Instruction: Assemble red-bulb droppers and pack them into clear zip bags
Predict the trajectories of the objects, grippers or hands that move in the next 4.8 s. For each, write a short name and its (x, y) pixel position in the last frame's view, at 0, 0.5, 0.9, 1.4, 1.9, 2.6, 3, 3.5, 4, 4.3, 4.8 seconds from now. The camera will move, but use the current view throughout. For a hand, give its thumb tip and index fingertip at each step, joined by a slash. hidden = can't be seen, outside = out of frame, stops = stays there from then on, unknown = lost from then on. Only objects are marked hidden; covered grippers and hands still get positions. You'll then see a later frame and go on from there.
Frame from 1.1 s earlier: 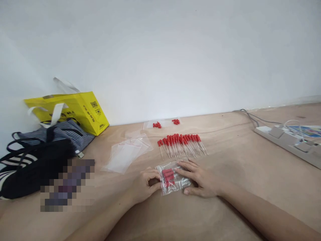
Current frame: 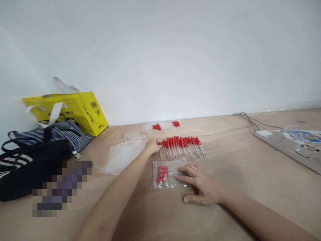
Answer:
clear zip bag: (170, 175) (169, 174) (170, 174) (170, 174) (170, 175) (168, 174) (169, 175) (171, 181) (140, 190) (156, 178) (165, 176)
red-bulb dropper: (164, 149) (135, 155) (144, 163) (161, 165) (166, 167) (168, 166) (168, 165) hidden hidden hidden hidden
left hand: (161, 141)/(159, 140) (131, 146)/(126, 147) (137, 159)/(132, 161) (156, 163)/(152, 164) (156, 168)/(158, 169) (156, 166)/(157, 167) (154, 166)/(153, 167) (160, 172)/(156, 174) (125, 194)/(116, 197) (152, 205)/(146, 203) (155, 179)/(157, 164)

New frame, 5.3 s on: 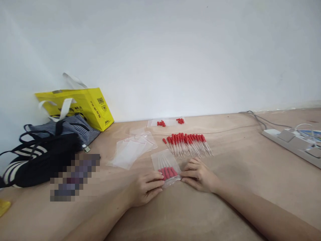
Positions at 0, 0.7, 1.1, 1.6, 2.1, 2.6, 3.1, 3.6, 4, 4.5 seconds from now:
clear zip bag: (166, 168) (165, 164) (164, 163) (163, 160) (164, 160) (163, 159) (161, 160) (162, 161) (163, 162) (179, 153)
left hand: (159, 191)/(166, 186) (157, 177)/(160, 177) (164, 175)/(168, 173) (165, 171)/(169, 169) (163, 171)/(168, 169) (162, 170)/(166, 171) (162, 171)/(167, 170) (151, 172)/(153, 173) (155, 175)/(154, 178) (138, 159)/(130, 153)
right hand: (183, 182)/(179, 178) (180, 172)/(178, 173) (177, 170)/(179, 175) (177, 169)/(174, 171) (174, 167)/(170, 169) (173, 167)/(169, 169) (174, 167)/(169, 168) (176, 169)/(172, 171) (173, 168)/(170, 171) (196, 158)/(194, 158)

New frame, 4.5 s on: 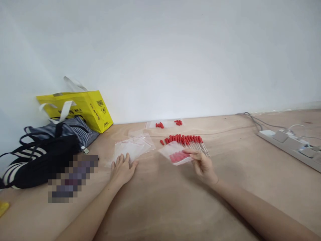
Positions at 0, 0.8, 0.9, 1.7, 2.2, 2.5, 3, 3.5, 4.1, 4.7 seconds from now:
clear zip bag: (176, 153) (215, 143) stops
clear zip bag: (123, 157) (160, 170) (167, 171) (174, 179) (175, 179) (177, 179) (174, 178) (174, 176) (175, 176) (175, 174)
red-bulb dropper: hidden hidden hidden hidden hidden hidden hidden hidden (168, 146) (149, 160)
left hand: (136, 160)/(128, 154) (146, 171)/(155, 165) (154, 173)/(163, 168) (159, 171)/(163, 164) (165, 180)/(166, 178) (167, 186)/(174, 172) (168, 180)/(170, 167) (156, 155)/(160, 155) (165, 142)/(168, 145) (142, 162)/(143, 162)
right hand: (193, 159)/(190, 159) (216, 148)/(216, 147) (201, 158)/(199, 149) (173, 172)/(173, 163) (175, 199)/(169, 166) (181, 198)/(170, 167) (174, 197)/(170, 161) (175, 191)/(171, 164) (176, 193)/(171, 165) (175, 188)/(172, 164)

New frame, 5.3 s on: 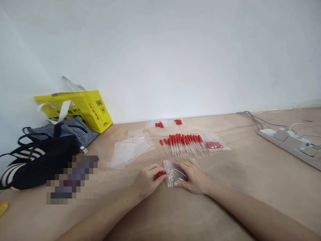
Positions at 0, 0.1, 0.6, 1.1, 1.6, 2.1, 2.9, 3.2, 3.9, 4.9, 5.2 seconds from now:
red-bulb dropper: (169, 173) (172, 173) (177, 172) (180, 170) stops
red-bulb dropper: (164, 148) (164, 148) (164, 148) (164, 148) (164, 148) (145, 159) (165, 175) (175, 176) (178, 175) stops
red-bulb dropper: hidden hidden hidden hidden hidden (168, 147) (168, 147) (168, 147) (169, 148) (168, 146) (161, 148)
left hand: (164, 175)/(166, 173) (168, 174)/(168, 171) (167, 179)/(171, 173) (159, 169)/(159, 168) (162, 146)/(163, 146) (135, 159)/(141, 160) (161, 178)/(162, 180) (164, 179)/(163, 178) (173, 144)/(169, 148) (169, 135)/(168, 134) (158, 137)/(156, 140)
right hand: (175, 185)/(173, 165) (175, 185)/(173, 165) (190, 193)/(180, 160) (188, 195)/(178, 161) (189, 195)/(178, 164) stops

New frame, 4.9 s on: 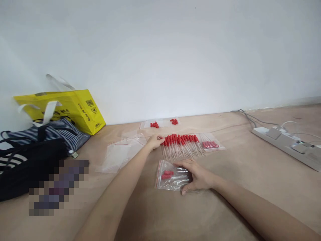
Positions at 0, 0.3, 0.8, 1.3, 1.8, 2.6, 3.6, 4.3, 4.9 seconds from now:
red-bulb dropper: (176, 173) (176, 173) (176, 173) (176, 173) (172, 174) (167, 170) (170, 172) stops
red-bulb dropper: (164, 147) (156, 149) (145, 175) (167, 181) (168, 182) (168, 178) (170, 180) stops
red-bulb dropper: hidden hidden (164, 149) (164, 149) (164, 149) (164, 149) (160, 152) (138, 173) (164, 168)
left hand: (164, 136)/(164, 134) (153, 138)/(151, 141) (140, 169)/(136, 169) (163, 181)/(168, 182) (158, 185)/(158, 186) (150, 171)/(151, 172) (154, 148)/(154, 149) (129, 176)/(132, 176) (153, 172)/(155, 163)

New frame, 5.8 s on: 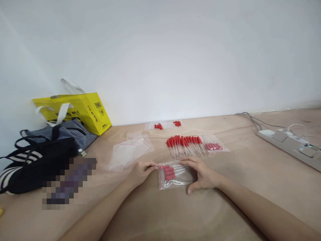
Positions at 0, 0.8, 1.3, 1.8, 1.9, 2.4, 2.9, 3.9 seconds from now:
clear zip bag: (175, 175) (173, 179) (166, 175) (165, 174) (165, 175) (166, 175) (166, 175) (171, 178)
red-bulb dropper: (177, 177) (174, 181) (166, 175) (166, 175) (166, 175) (166, 175) (166, 175) hidden
red-bulb dropper: (174, 166) (170, 171) (167, 165) (167, 165) (167, 165) (167, 165) (167, 165) hidden
red-bulb dropper: hidden (171, 149) (171, 149) (171, 149) (171, 149) (132, 164) (134, 173) (169, 184)
left hand: (157, 167)/(159, 169) (157, 171)/(157, 173) (151, 164)/(159, 160) (171, 139)/(170, 139) (170, 139)/(169, 139) (127, 156)/(127, 154) (125, 167)/(125, 164) (159, 188)/(156, 189)
right hand: (189, 197)/(179, 164) (188, 194)/(180, 167) (188, 194)/(179, 169) stops

